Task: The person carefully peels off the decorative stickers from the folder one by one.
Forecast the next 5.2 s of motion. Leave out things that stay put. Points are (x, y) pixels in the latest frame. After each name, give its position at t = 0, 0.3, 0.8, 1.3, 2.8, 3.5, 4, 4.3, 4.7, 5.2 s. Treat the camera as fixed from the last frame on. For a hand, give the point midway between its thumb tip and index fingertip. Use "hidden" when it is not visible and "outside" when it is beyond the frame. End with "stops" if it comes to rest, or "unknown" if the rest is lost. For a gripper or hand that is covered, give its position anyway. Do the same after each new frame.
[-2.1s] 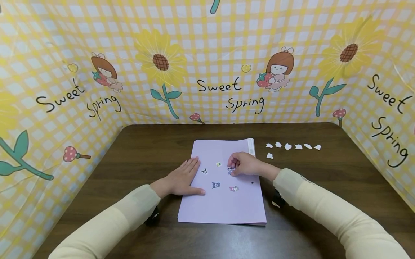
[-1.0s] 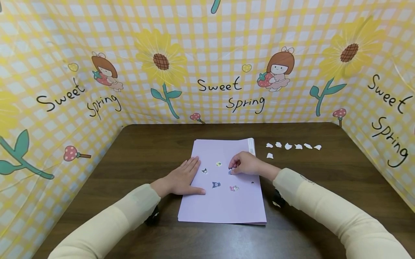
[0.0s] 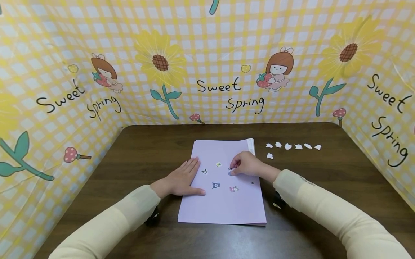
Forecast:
purple cartoon sticker: (230, 171) (230, 171) (231, 171) (230, 171) (233, 169) (245, 157) (261, 154) (272, 151) (280, 152) (280, 155)
right hand: (224, 171) (224, 171) (224, 171) (222, 169) (228, 166) (240, 159) (255, 154) (265, 151) (273, 152) (274, 156)

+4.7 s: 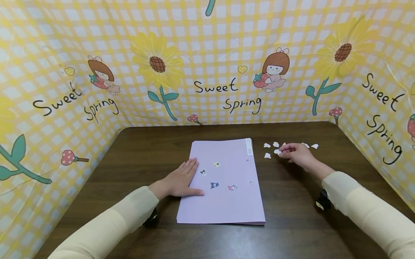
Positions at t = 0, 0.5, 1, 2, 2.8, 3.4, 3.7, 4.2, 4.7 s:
right hand: (271, 152) (271, 155) (271, 157) (271, 154) (252, 154) (229, 174) (225, 182) (225, 187) (225, 189)

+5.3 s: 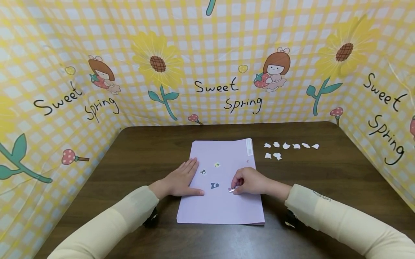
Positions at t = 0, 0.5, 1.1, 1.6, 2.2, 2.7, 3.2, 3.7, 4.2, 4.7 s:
pink cartoon sticker: (232, 189) (232, 189) (231, 188) (230, 187) (232, 183) (236, 176) (244, 169) (258, 162) (277, 155) (289, 154)
right hand: (226, 190) (226, 189) (225, 188) (224, 188) (226, 181) (230, 174) (238, 168) (251, 161) (270, 155) (281, 153)

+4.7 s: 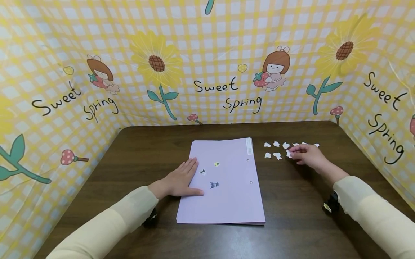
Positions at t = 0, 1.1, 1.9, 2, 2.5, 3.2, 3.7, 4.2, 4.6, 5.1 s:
right hand: (281, 153) (279, 156) (280, 157) (280, 157) (280, 157) (275, 152) (252, 154) (232, 155) (219, 155) (209, 160)

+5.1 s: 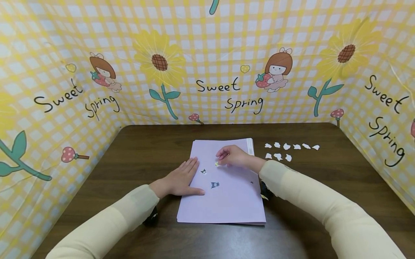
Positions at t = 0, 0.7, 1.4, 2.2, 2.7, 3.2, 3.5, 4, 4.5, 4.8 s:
yellow and white cartoon sticker: (217, 164) (218, 164) (218, 165) (218, 165) (218, 166) (217, 164) (217, 162) (219, 160) (225, 160) (232, 157)
right hand: (211, 160) (211, 163) (212, 164) (212, 165) (212, 165) (212, 164) (212, 162) (213, 159) (218, 158) (224, 155)

